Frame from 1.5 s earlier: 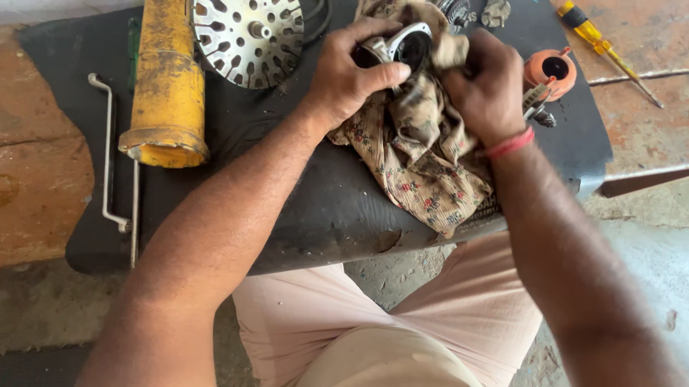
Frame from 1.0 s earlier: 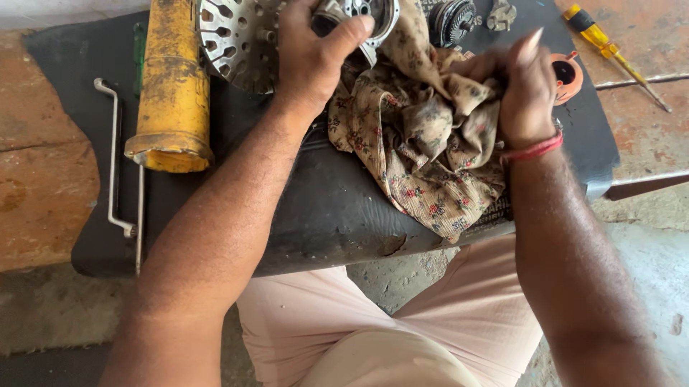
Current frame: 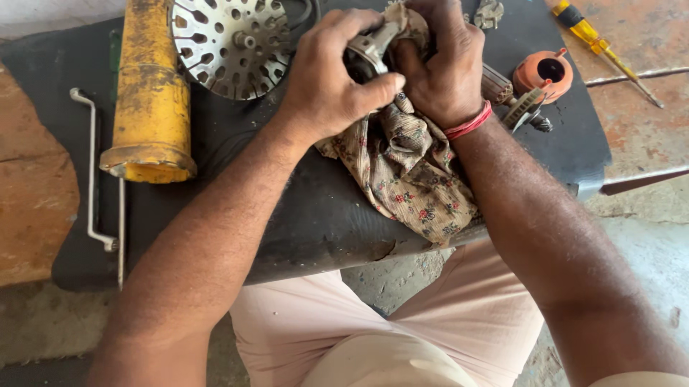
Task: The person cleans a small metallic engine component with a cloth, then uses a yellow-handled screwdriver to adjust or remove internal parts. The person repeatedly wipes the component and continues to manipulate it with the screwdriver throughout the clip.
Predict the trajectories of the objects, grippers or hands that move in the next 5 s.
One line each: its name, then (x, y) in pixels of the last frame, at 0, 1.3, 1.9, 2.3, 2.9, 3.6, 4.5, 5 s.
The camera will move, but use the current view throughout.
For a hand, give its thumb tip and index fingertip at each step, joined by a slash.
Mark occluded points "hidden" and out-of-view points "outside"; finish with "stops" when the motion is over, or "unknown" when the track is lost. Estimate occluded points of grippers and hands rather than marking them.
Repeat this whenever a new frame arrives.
silver metal gear housing: (369, 51) (355, 45) (382, 79) (357, 54) (327, 31) (333, 48) (344, 68) (349, 74)
dirty floral cloth: (409, 151) (414, 134) (414, 158) (417, 145) (395, 162) (519, 75) (547, 24) (532, 35)
left hand: (400, 82)/(378, 15) (367, 43)/outside (404, 61)/(391, 28) (369, 25)/(372, 10) (293, 1)/outside (323, 10)/outside (366, 43)/(352, 36) (374, 53)/(363, 47)
right hand: (412, 38)/(413, 14) (444, 14)/(435, 7) (386, 54)/(400, 43) (454, 52)/(434, 38) (405, 137)/(398, 102) (600, 27)/(607, 11) (597, 26)/(606, 18) (615, 56)/(627, 50)

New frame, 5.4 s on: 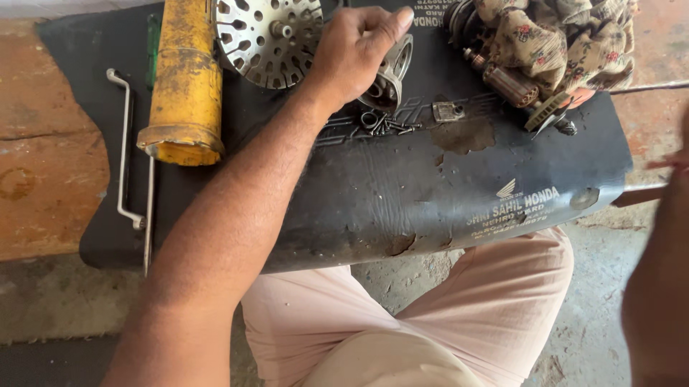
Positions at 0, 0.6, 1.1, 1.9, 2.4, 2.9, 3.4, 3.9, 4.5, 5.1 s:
silver metal gear housing: (389, 71) (399, 74) (403, 68) (400, 67) (404, 68) (408, 66) (407, 67) (401, 70) stops
yellow-handled screwdriver: (595, 62) (476, 62) (489, 80) (513, 68) (522, 71) (526, 72) (509, 88) (528, 68) (527, 79) (531, 76)
left hand: (407, 20)/(399, 47) (414, 0)/(400, 31) outside/(399, 21) outside/(402, 22) (409, 0)/(397, 29) (412, 0)/(398, 24) outside/(398, 21) (412, 2)/(396, 29) (412, 2)/(394, 30) (410, 3)/(401, 28)

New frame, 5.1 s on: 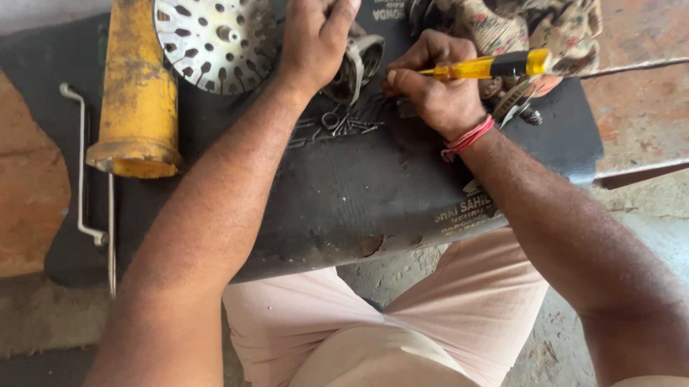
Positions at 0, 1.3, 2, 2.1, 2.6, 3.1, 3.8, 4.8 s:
silver metal gear housing: (354, 65) (350, 62) (348, 63) (353, 62) (347, 64) (352, 62) (345, 58) (347, 49)
yellow-handled screwdriver: (450, 72) (439, 73) (445, 72) (427, 95) (439, 75) (433, 87) (482, 86) (441, 82)
left hand: outside/(348, 18) outside/(349, 14) outside/(344, 19) outside/(343, 16) outside/(343, 15) outside/(349, 14) outside (332, 60)/(343, 9)
right hand: (391, 69)/(402, 67) (387, 68)/(398, 65) (389, 68)/(402, 68) (386, 74)/(400, 74) (388, 72)/(399, 66) (385, 68)/(403, 68) (438, 32)/(451, 35) (388, 78)/(398, 73)

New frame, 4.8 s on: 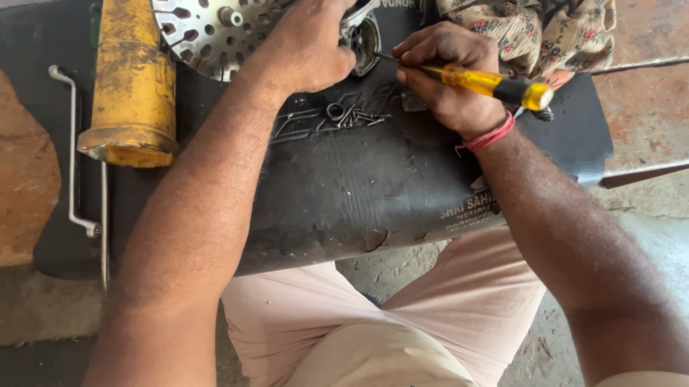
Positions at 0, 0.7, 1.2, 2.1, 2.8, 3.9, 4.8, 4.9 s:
yellow-handled screwdriver: (456, 76) (442, 68) (449, 67) (448, 78) (441, 81) (463, 69) (426, 53) (436, 30)
left hand: (344, 51)/outside (348, 53)/(365, 3) (348, 52)/outside (353, 65)/outside (352, 64)/outside (337, 69)/outside (336, 67)/outside (339, 67)/outside
right hand: (402, 71)/(413, 66) (397, 61)/(403, 57) (401, 62)/(408, 58) (401, 68)/(408, 64) (402, 67)/(406, 60) (392, 70)/(402, 64) (377, 54)/(386, 45) (380, 50)/(387, 39)

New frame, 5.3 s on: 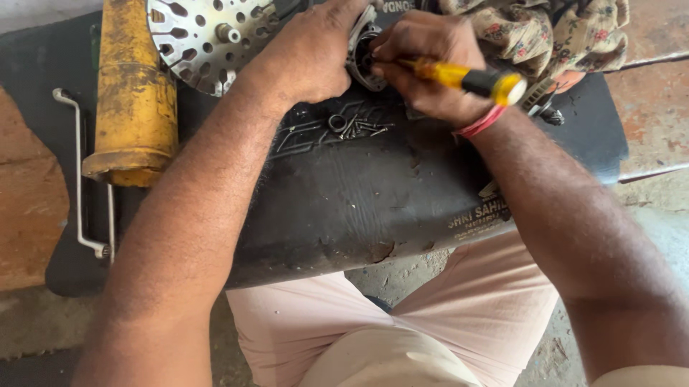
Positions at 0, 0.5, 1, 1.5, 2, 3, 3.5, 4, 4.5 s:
yellow-handled screwdriver: (431, 70) (438, 55) (447, 34) (439, 39) (437, 22) (431, 11) (533, 83) (526, 140) (423, 79)
left hand: (339, 67)/outside (342, 69)/outside (346, 70)/outside (343, 72)/outside (343, 66)/outside (342, 66)/outside (355, 91)/outside (351, 94)/outside (344, 85)/(380, 2)
right hand: (376, 65)/(389, 59) (379, 56)/(393, 50) (382, 50)/(393, 46) (380, 47)/(390, 43) (376, 42)/(391, 41) (385, 25)/(398, 24) (509, 41)/(509, 33) (446, 112)/(452, 101) (385, 68)/(388, 59)

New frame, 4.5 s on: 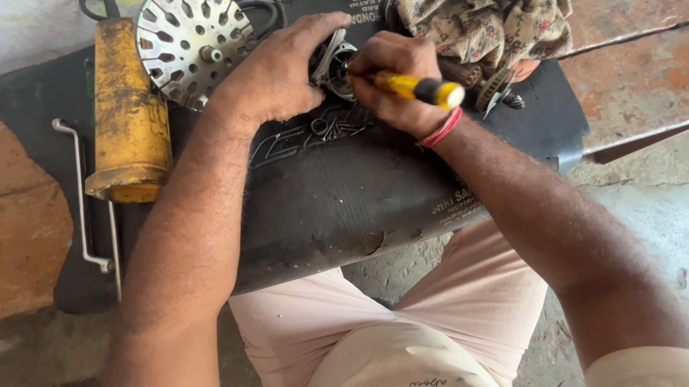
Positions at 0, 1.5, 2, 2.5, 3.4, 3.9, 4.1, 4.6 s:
yellow-handled screwdriver: (391, 83) (402, 68) (395, 72) (395, 81) (392, 79) (389, 79) (392, 71) (444, 81)
right hand: (354, 76)/(356, 67) (354, 72)/(364, 65) (354, 71)/(366, 67) (348, 76)/(361, 71) (351, 78)/(362, 74) (346, 74)/(363, 74) (348, 66)/(363, 66) (422, 50)/(428, 42)

